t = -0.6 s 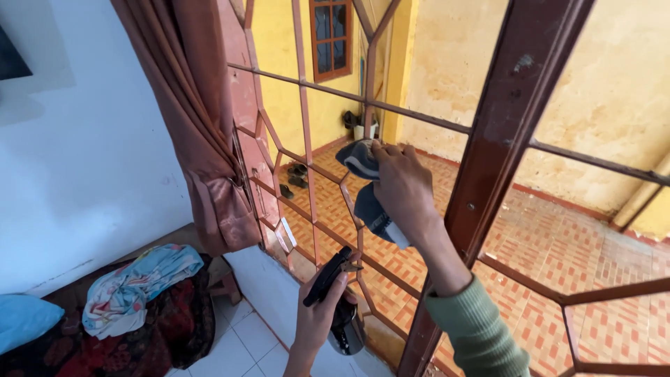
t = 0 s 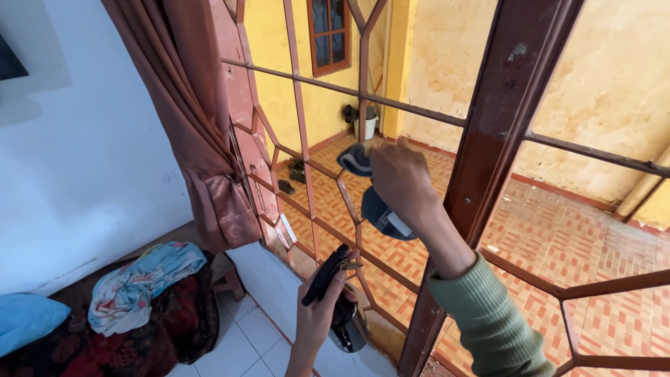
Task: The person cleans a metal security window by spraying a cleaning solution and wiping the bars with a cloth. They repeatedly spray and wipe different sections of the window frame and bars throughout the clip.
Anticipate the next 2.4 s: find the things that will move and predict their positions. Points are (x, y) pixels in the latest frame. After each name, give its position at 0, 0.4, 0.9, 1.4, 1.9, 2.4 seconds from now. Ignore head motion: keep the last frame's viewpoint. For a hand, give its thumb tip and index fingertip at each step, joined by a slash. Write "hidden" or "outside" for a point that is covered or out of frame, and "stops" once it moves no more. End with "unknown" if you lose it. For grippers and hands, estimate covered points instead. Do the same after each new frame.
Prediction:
dark blue-grey cloth: (375, 195) (389, 228) (373, 160) (382, 204) (396, 237) (392, 240)
black spray bottle: (341, 304) (353, 310) (346, 308) (345, 296) (357, 296) (344, 301)
left hand: (342, 272)/(353, 253) (354, 279)/(365, 259) (345, 279)/(353, 257) (347, 266)/(357, 246) (357, 265)/(372, 257) (345, 272)/(354, 253)
right hand: (394, 160)/(381, 167) (393, 203)/(391, 210) (397, 142)/(388, 112) (387, 174)/(392, 183) (399, 213)/(402, 210) (393, 205)/(390, 211)

